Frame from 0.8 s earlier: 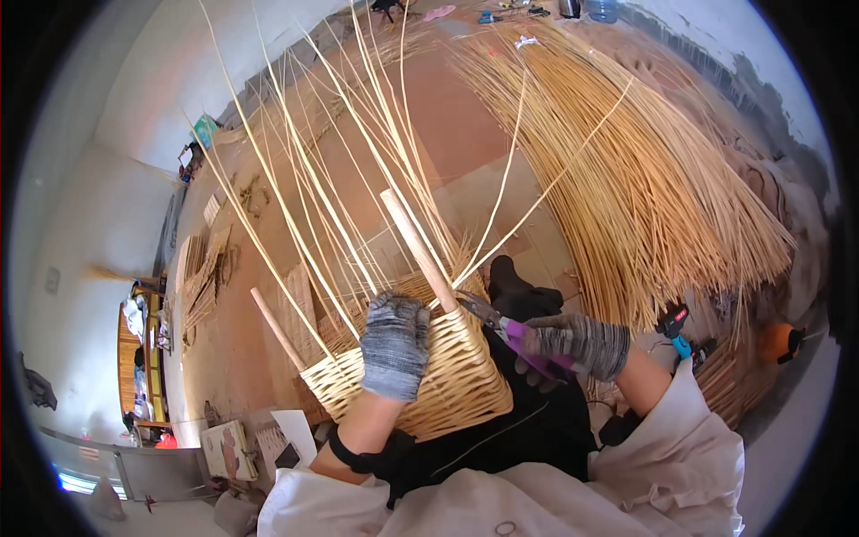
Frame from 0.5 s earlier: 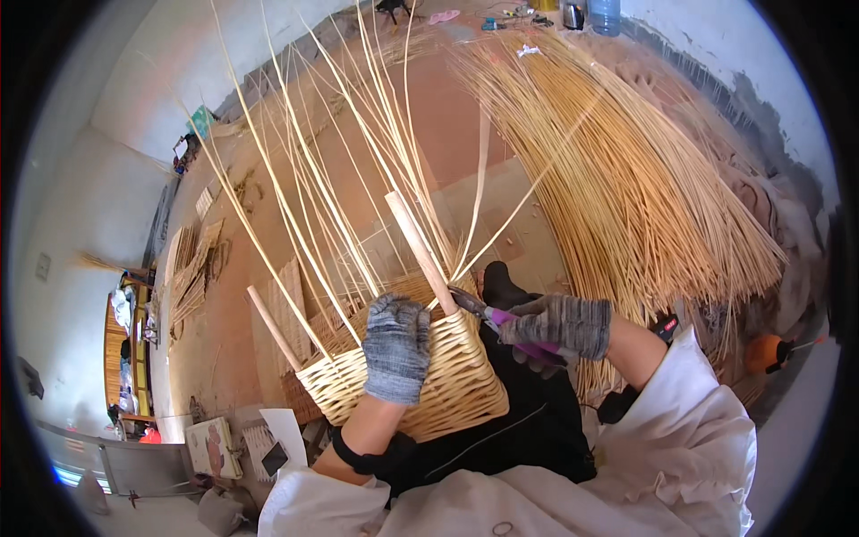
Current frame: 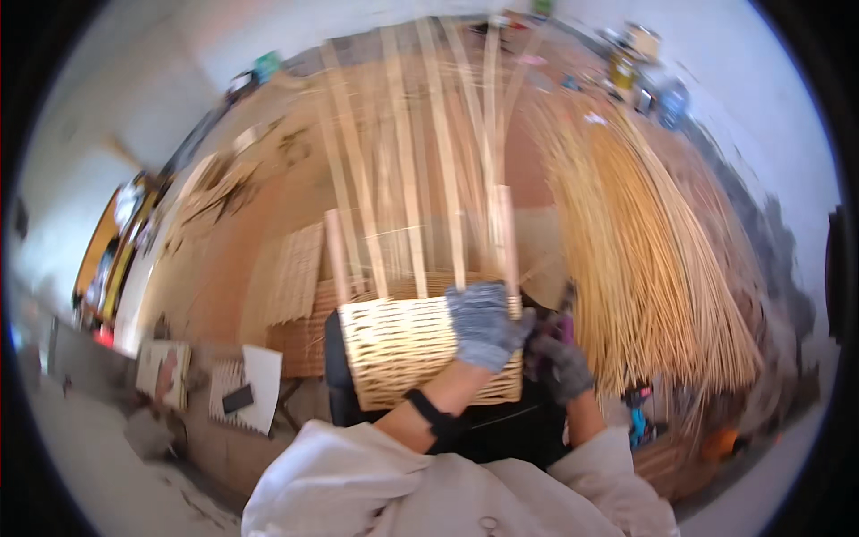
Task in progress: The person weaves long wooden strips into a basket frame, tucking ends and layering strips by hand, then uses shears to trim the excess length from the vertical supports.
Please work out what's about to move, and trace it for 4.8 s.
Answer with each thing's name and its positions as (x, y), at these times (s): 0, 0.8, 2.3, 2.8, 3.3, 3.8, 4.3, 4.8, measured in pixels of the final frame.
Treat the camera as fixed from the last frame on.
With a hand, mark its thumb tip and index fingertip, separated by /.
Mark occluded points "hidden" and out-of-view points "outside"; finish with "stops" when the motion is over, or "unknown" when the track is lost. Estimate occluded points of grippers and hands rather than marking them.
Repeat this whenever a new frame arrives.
woven wicker basket: (423, 342) (482, 351) stops
purple-handled shears: (566, 322) (669, 315) (480, 322) (411, 311) (489, 377) (545, 328) (505, 309) (564, 357)
bunch of cut wicker strips: hidden hidden (405, 224) (342, 219) (562, 282) (527, 256) (499, 226) (621, 283)
left hand: (534, 318)/(501, 291) (329, 304)/(350, 310) (422, 244)/(428, 243) (348, 227)/(357, 231) (532, 287)/(525, 282) (525, 280)/(516, 272) (491, 249)/(485, 248) (601, 293)/(592, 274)
right hand: (546, 342)/(545, 334) (650, 318)/(652, 314) (481, 352)/(502, 317) (428, 334)/(440, 304) (490, 407)/(509, 376) (546, 361)/(574, 324) (513, 333)/(529, 304) (568, 390)/(590, 355)

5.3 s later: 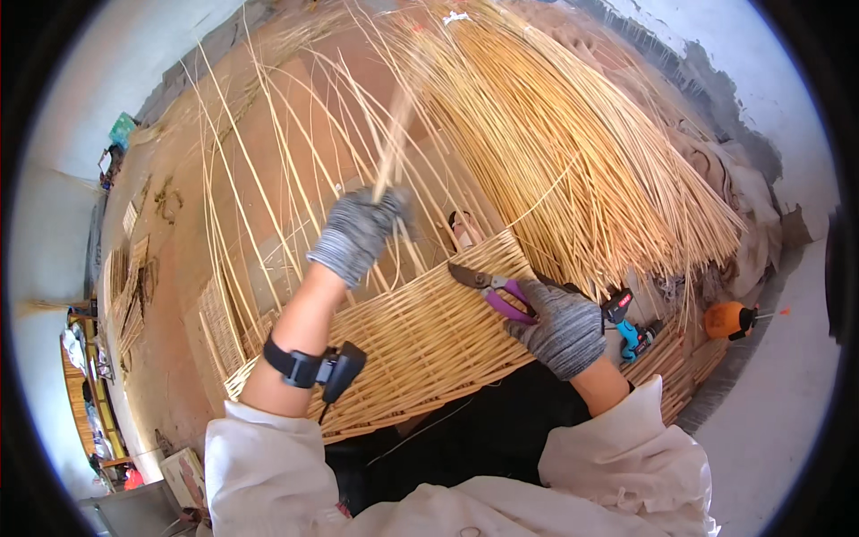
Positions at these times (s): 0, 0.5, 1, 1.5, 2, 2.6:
woven wicker basket: (409, 338) (409, 338) (425, 325) (357, 358) (326, 416) (326, 416)
purple-handled shears: (494, 287) (479, 297) (537, 259) (542, 311) (507, 343) (396, 344)
bunch of cut wicker strips: (389, 168) (341, 162) (438, 160) (198, 280) (223, 294) (295, 277)
left hand: (412, 198)/(409, 210) (382, 177)/(391, 196) (461, 184)/(462, 185) (240, 332)/(247, 315) (224, 339)/(223, 322) (308, 320)/(302, 304)
right hand: (509, 324)/(522, 277) (504, 321)/(506, 296) (549, 274)/(548, 274) (534, 345)/(552, 298) (495, 391)/(495, 338) (434, 377)/(437, 324)

